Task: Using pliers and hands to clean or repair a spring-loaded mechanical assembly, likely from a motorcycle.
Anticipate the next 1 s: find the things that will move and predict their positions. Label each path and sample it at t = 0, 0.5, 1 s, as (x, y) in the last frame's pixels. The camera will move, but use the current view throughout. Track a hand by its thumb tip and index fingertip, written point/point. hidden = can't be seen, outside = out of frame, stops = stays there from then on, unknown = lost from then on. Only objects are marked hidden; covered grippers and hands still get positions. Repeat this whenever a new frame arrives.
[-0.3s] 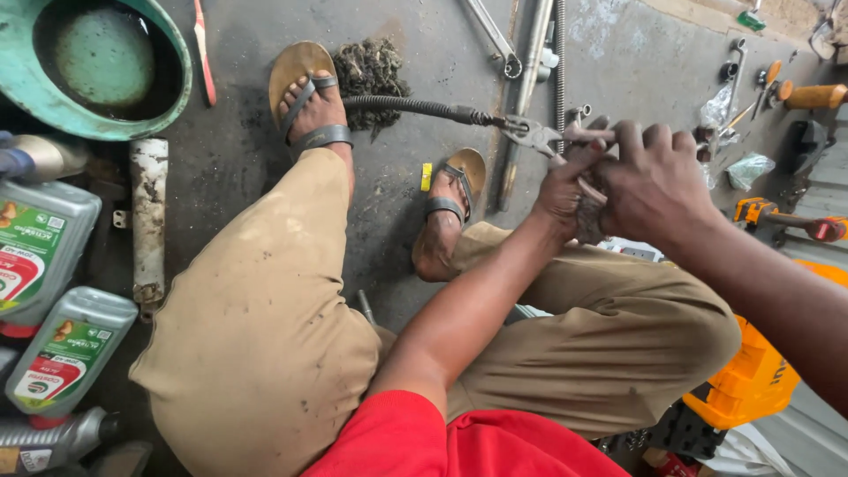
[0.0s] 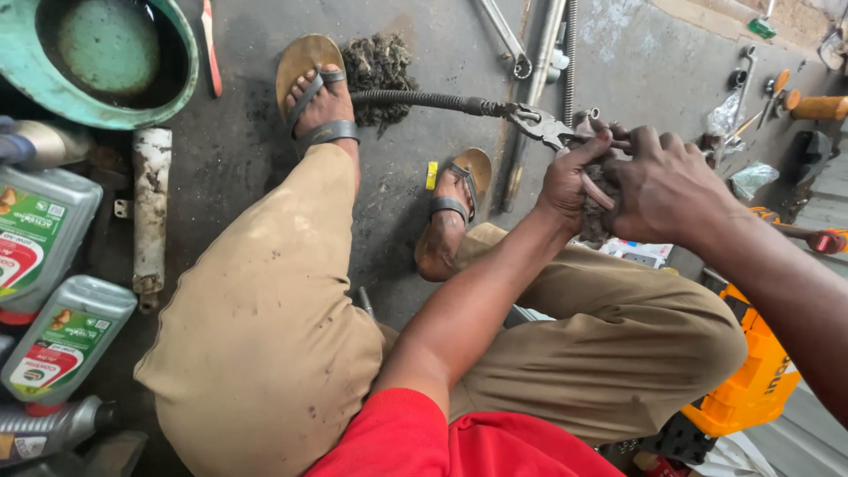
pliers with pinkish handles: (563, 138) (575, 156) (569, 157)
long black coil spring: (427, 99) (450, 69) (440, 78)
left hand: (599, 131)/(616, 131) (598, 153)/(604, 152) (589, 197)/(595, 171)
right hand: (615, 216)/(619, 178) (646, 156)/(582, 186) (648, 171)/(584, 150)

